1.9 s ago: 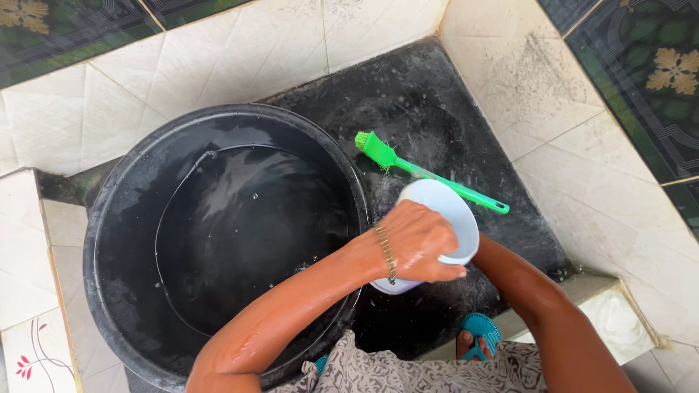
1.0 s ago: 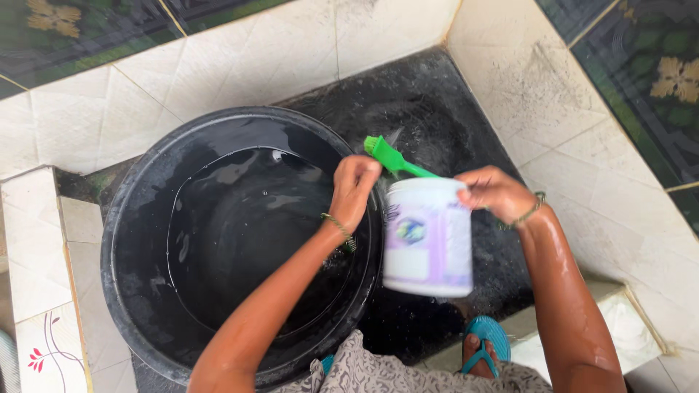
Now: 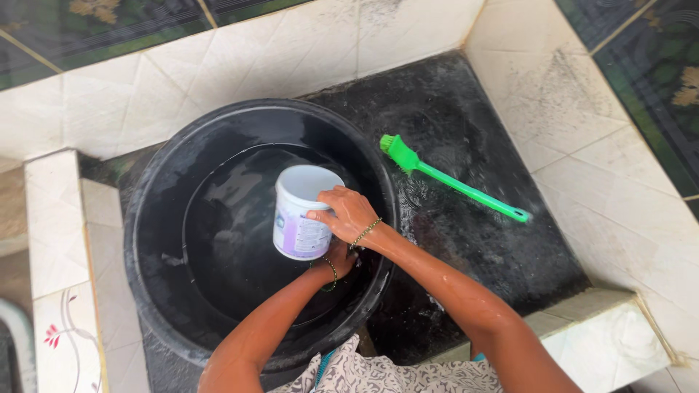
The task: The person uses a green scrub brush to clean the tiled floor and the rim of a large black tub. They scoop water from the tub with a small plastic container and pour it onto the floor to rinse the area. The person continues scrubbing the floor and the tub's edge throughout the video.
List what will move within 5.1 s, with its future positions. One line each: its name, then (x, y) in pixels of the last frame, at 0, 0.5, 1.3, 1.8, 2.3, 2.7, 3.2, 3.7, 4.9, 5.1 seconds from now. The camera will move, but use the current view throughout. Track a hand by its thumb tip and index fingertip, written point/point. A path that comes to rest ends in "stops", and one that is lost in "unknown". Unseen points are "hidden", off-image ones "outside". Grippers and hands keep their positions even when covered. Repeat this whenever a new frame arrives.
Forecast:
white and purple plastic container: (306, 213) (294, 231) (280, 230) (261, 218) stops
green long-handled scrub brush: (446, 179) (446, 179) (446, 179) (446, 179) (441, 181) (437, 186) (436, 198) (400, 86) (402, 97) (444, 138)
left hand: (358, 255)/(350, 235) (338, 281)/(334, 276) (333, 283)/(332, 278) (378, 210)/(345, 195) (396, 204)/(358, 182) (397, 197)/(362, 179) (394, 207)/(360, 191) (391, 205)/(359, 190) (393, 203)/(362, 189) (391, 203)/(355, 188)
right hand: (310, 217)/(325, 209) (310, 209)/(325, 204) (302, 219)/(317, 193) (400, 159)/(403, 150) (478, 217)/(489, 195) (466, 223)/(473, 204) (447, 206)/(445, 217) (392, 104)/(395, 111) (396, 114)/(401, 123) (443, 158)/(452, 153)

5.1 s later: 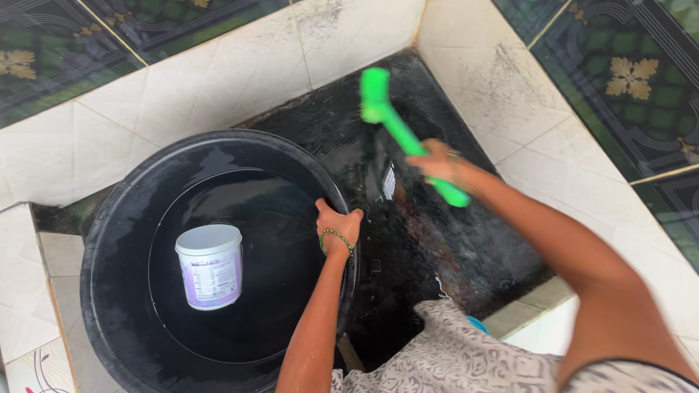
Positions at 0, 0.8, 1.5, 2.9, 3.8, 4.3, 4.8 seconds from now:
green long-handled scrub brush: (406, 139) (493, 197) (438, 111) (433, 110) (365, 148) (435, 129) (384, 198)
right hand: (407, 159)/(417, 153) (509, 228)/(517, 208) (437, 142)/(451, 132) (443, 142)/(454, 135) (391, 192)/(398, 166) (443, 159)/(455, 156) (417, 217)/(412, 195)

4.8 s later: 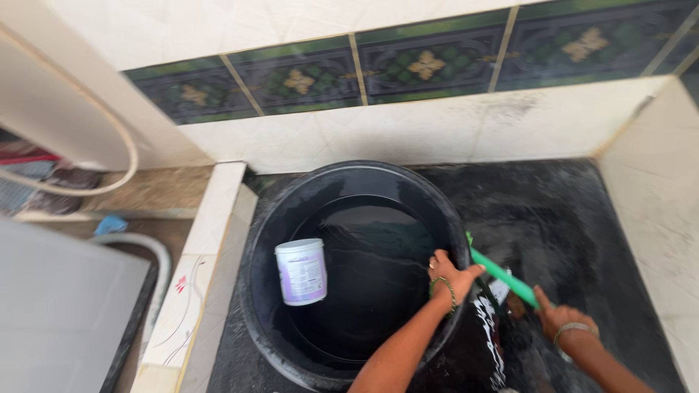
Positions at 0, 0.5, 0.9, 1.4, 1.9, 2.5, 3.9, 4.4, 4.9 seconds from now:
green long-handled scrub brush: (505, 277) (514, 267) (566, 250) (465, 237) (475, 203) (578, 228) (566, 291) (535, 320) (542, 291)
left hand: (483, 267)/(446, 255) (479, 269)/(440, 254) (484, 273)/(438, 246) (484, 278)/(439, 250) (485, 277)/(444, 249) (488, 278)/(443, 252) (458, 253)/(446, 255) (434, 268)/(429, 273) (425, 252)/(428, 258)
right hand: (536, 314)/(538, 289) (530, 323)/(544, 300) (590, 302)/(605, 286) (483, 264)/(477, 233) (492, 238)/(502, 221) (592, 258)/(607, 271) (596, 348)/(612, 331) (578, 386)/(586, 360) (554, 350)/(570, 333)

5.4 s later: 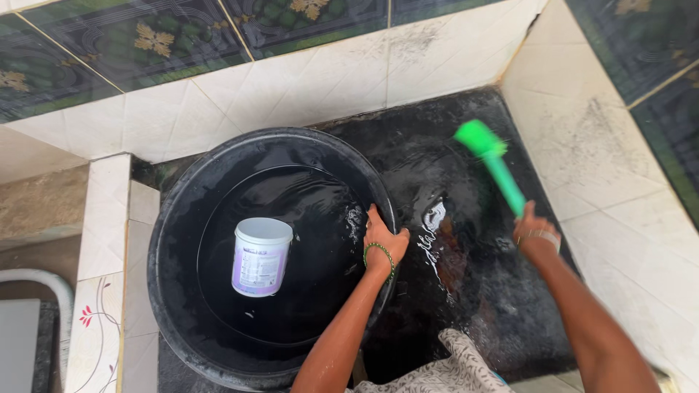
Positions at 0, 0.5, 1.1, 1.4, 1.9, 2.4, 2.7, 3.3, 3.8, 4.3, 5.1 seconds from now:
green long-handled scrub brush: (502, 177) (490, 166) (476, 154) (420, 225) (456, 216) (490, 197) (445, 238) (478, 263) (434, 224) (433, 169) (395, 179)
left hand: (404, 231)/(368, 205) (403, 229)/(370, 206) (411, 232)/(379, 209) (413, 234)/(381, 212) (410, 228)/(374, 207) (412, 228)/(376, 209) (412, 226)/(375, 208) (410, 231)/(373, 212) (404, 279)/(373, 237) (403, 276)/(379, 241) (400, 271)/(378, 238)
right hand: (515, 219)/(531, 199) (391, 194)/(387, 177) (483, 193)/(498, 183) (431, 241)/(429, 215) (484, 260)/(491, 240) (502, 237)/(515, 226) (490, 273)/(484, 247) (532, 310)/(529, 281) (470, 258)/(471, 239) (451, 199)/(458, 188) (429, 215)/(430, 197)

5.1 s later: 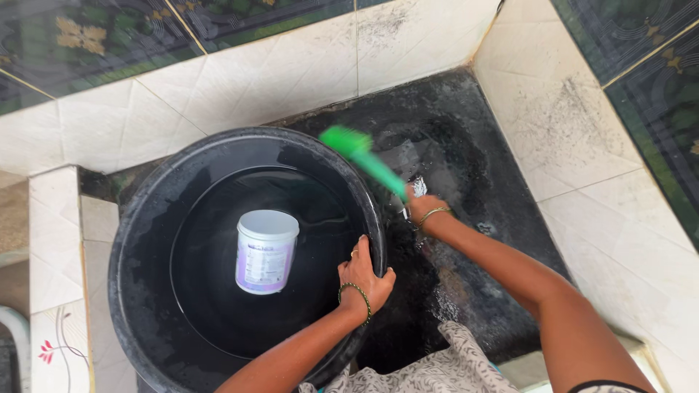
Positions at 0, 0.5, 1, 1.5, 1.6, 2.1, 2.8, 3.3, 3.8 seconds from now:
green long-handled scrub brush: (378, 170) (424, 182) (476, 174) (505, 182) (467, 187) (485, 137) (502, 133) (419, 135) (416, 179)
right hand: (415, 207)/(414, 188) (454, 229)/(457, 213) (487, 215)/(501, 197) (507, 224)/(524, 210) (479, 237)/(492, 219) (496, 176)/(509, 161) (502, 166)/(510, 159) (456, 164)/(460, 148) (458, 215)/(457, 194)

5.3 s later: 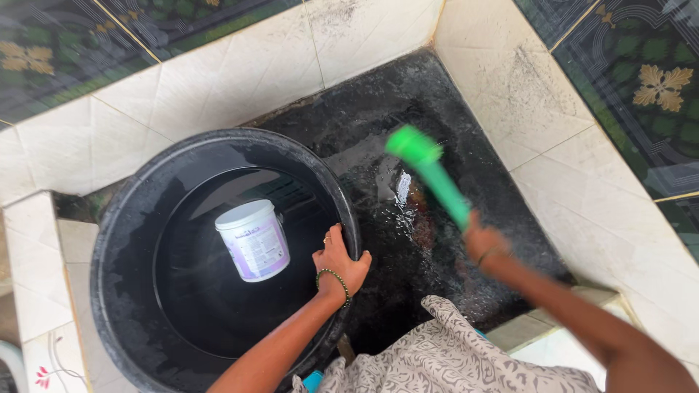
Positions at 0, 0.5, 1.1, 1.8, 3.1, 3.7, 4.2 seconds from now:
white and purple plastic container: (253, 241) (253, 241) (253, 241) (253, 241) (253, 241) (253, 241) (308, 238)
green long-handled scrub brush: (440, 186) (461, 148) (432, 117) (383, 99) (376, 194) hidden hidden
left hand: (365, 252)/(339, 225) (365, 253)/(340, 225) (368, 257)/(345, 229) (368, 254)/(343, 224) (362, 279)/(348, 277) (279, 333)/(272, 332) (263, 316)/(257, 310)
right hand: (469, 236)/(477, 212) (472, 192)/(487, 172) (439, 155)/(455, 141) (417, 120)/(414, 100) (393, 207)/(401, 209) (252, 246)/(252, 186) (304, 236)/(316, 212)

